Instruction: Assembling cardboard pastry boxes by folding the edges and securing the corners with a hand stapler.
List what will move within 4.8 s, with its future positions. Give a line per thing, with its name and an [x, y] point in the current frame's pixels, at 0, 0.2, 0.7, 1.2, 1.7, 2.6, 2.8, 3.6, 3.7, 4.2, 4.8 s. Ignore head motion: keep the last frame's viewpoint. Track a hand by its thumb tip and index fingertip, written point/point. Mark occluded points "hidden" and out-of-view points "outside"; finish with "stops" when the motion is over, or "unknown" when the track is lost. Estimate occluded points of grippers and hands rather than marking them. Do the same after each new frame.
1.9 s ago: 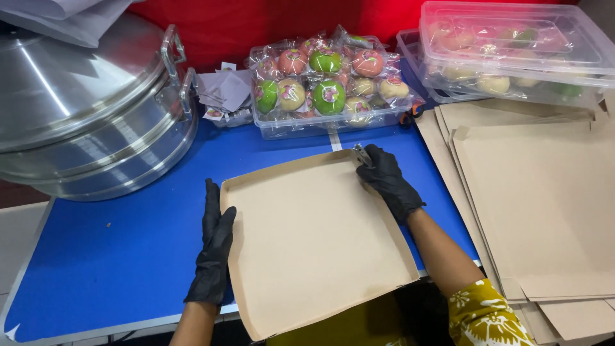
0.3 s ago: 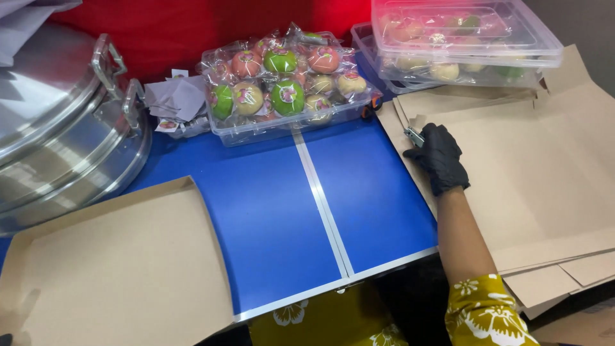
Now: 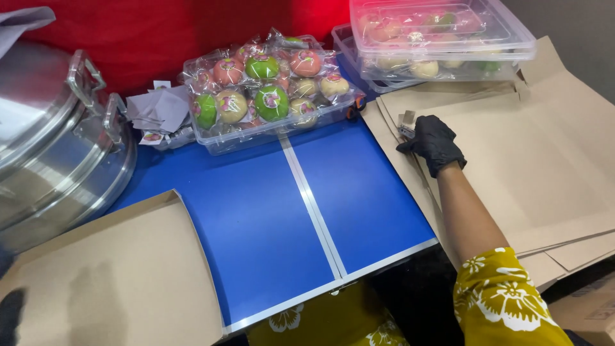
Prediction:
folded shallow cardboard tray: [111, 284] [133, 253] stops
small metal and pink stapler: [406, 133] [406, 131] [398, 135] [405, 129] [418, 123] [399, 147] [393, 136] [404, 126] [396, 136] [423, 86] [372, 149]
large cardboard box blank with wide flaps: hidden hidden hidden hidden hidden hidden hidden [487, 191] [487, 192] [474, 183] [484, 198]
stack of flat cardboard tray blanks: [514, 168] [516, 166] [516, 162] [517, 152] [524, 160] [503, 167] [503, 164] [507, 164] [506, 165] [519, 160] [493, 175]
left hand: [95, 265]/[95, 224] [277, 196]/[290, 173] [396, 142]/[393, 132] [410, 140]/[402, 130] [409, 137]/[410, 156] [397, 149]/[391, 157] [397, 144]/[395, 157] [399, 156]/[392, 154] [404, 157]/[397, 160] [398, 128]/[398, 117] [385, 164]/[376, 158]
right hand: [398, 150]/[417, 131] [400, 149]/[416, 131] [398, 145]/[406, 128] [409, 132]/[421, 116] [419, 137]/[426, 121] [393, 160]/[406, 142] [389, 124]/[404, 130] [410, 142]/[411, 123] [402, 145]/[403, 126] [435, 102]/[430, 73] [382, 148]/[379, 121]

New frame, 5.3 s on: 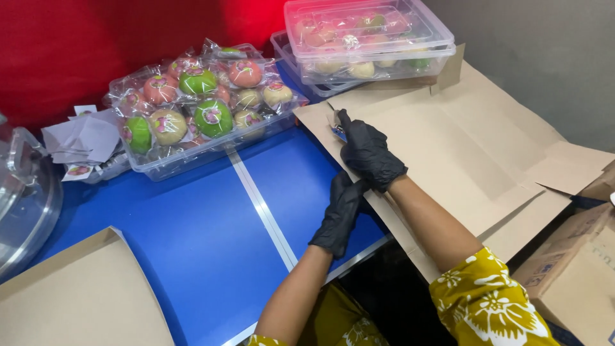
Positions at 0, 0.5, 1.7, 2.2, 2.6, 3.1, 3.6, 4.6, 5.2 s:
small metal and pink stapler: [340, 133] [311, 124] [343, 154] [415, 145] [350, 161] [359, 159] [430, 113] [369, 151] [332, 138]
large cardboard box blank with wide flaps: [437, 178] [430, 195] [403, 211] [358, 244] [324, 252] [317, 245] [319, 265] [318, 243] [287, 244]
stack of flat cardboard tray blanks: [442, 163] [430, 195] [394, 209] [351, 241] [313, 251] [304, 244] [386, 185] [452, 152] [452, 152]
left hand: [369, 178]/[370, 169] [328, 157]/[330, 148] [327, 214]/[320, 208] [264, 252]/[266, 239] [220, 273]/[224, 256] [203, 273]/[202, 255] [200, 279]/[198, 261] [199, 285]/[195, 263] [162, 322]/[139, 289]
right hand: [348, 147]/[340, 112] [328, 149]/[329, 138] [335, 170]/[337, 155] [402, 165]/[422, 168] [351, 181]/[362, 169] [346, 184]/[350, 158] [424, 132]/[418, 98] [365, 143]/[371, 145] [324, 147]/[335, 139]

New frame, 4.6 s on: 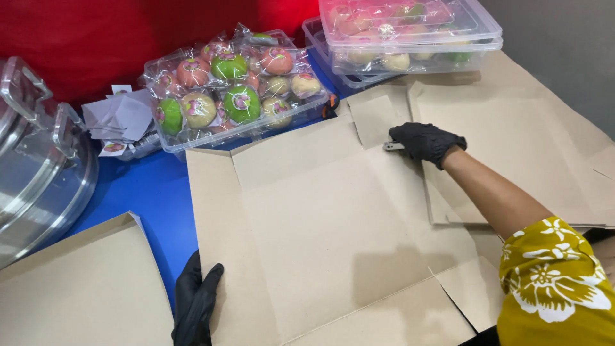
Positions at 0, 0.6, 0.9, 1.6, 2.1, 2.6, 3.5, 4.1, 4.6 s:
folded shallow cardboard tray: [82, 293] [82, 293] [82, 293] [82, 293] [82, 293] [82, 293] outside outside outside
small metal and pink stapler: [395, 146] [357, 130] [341, 142] [342, 138] [349, 134] [350, 128] [355, 134] [332, 138] [318, 123]
large cardboard box blank with wide flaps: [336, 235] [305, 234] [309, 239] [318, 232] [304, 238] [304, 241] [302, 249] [301, 250] [311, 249]
left hand: [218, 266]/[215, 244] [183, 298]/[163, 265] [222, 271]/[190, 248] [264, 218]/[236, 194] [206, 274]/[158, 242] [160, 266]/[153, 238] [110, 324]/[65, 303] [199, 198]/[194, 191] [204, 191]/[204, 184]
right hand: [392, 138]/[398, 140] [348, 140]/[361, 131] [333, 149]/[345, 145] [336, 146]/[342, 132] [342, 141]/[350, 131] [344, 138]/[352, 127] [347, 145]/[353, 136] [339, 139]/[335, 127] [326, 136]/[322, 121]

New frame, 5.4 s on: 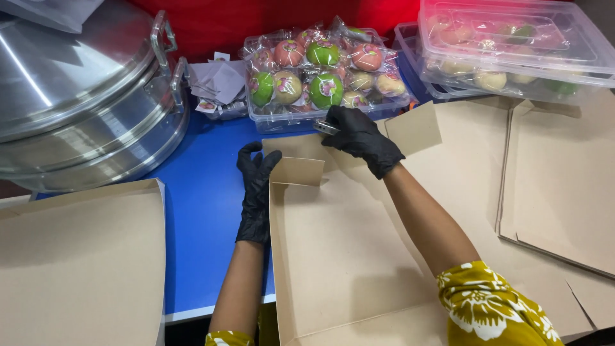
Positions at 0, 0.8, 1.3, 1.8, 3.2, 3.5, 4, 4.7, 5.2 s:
small metal and pink stapler: [327, 128] [299, 188] [332, 145] [310, 146] [342, 164] [324, 158] [326, 162] [313, 167] [310, 162]
large cardboard box blank with wide flaps: [351, 245] [356, 243] [357, 240] [352, 243] [358, 232] [361, 233] [363, 242] [366, 239] [370, 239]
left hand: [282, 154]/[263, 143] [277, 146]/[280, 142] [268, 147]/[271, 141] [275, 155]/[270, 147] [266, 148]/[269, 139] [273, 155]/[275, 148] [281, 158]/[279, 151] [274, 156]/[275, 150] [281, 147]/[280, 145]
right hand: [321, 143]/[328, 124] [305, 194]/[299, 178] [311, 154]/[311, 150] [300, 148]/[309, 140] [342, 148]/[330, 158] [305, 163]/[315, 151] [311, 152]/[314, 152] [317, 159]/[308, 145] [318, 159]/[305, 142]

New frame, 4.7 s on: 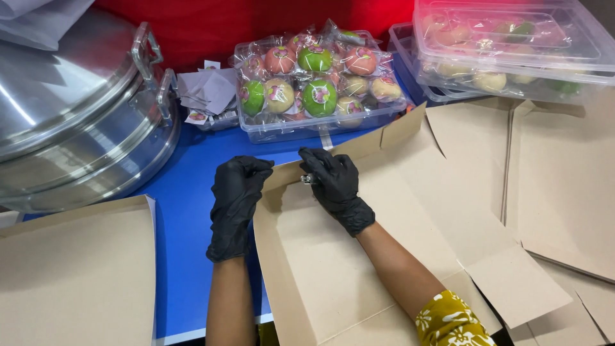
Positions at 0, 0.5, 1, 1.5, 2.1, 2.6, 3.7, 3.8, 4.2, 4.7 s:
small metal and pink stapler: [308, 179] [306, 173] [353, 157] [300, 160] [303, 161] [302, 159] [337, 146] [331, 138] [326, 142] [302, 147]
left hand: [267, 168]/[269, 162] [275, 159]/[274, 156] [276, 158]/[275, 156] [284, 156]/[278, 155] [266, 162]/[259, 158] [268, 153]/[268, 151] [279, 155]/[278, 154] stops
right hand: [312, 169]/[302, 156] [313, 169]/[300, 152] [348, 140]/[347, 137] [310, 163]/[297, 150] [312, 164]/[298, 151] [310, 164]/[299, 149] [344, 123]/[327, 131] [334, 134]/[325, 138] [307, 155]/[307, 137] [283, 164]/[283, 148]

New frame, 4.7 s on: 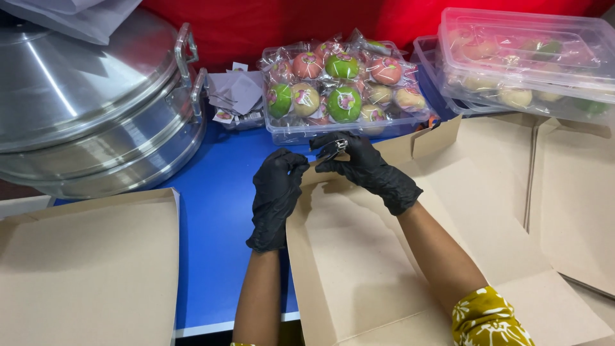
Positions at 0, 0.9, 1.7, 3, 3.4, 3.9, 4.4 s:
small metal and pink stapler: [332, 151] [336, 150] [321, 149] [324, 143] stops
left hand: [306, 158]/[305, 158] [306, 161]/[304, 159] [305, 163]/[305, 162] [310, 161]/[295, 139] [326, 158]/[315, 122] [316, 169]/[307, 130] [296, 164]/[298, 142]

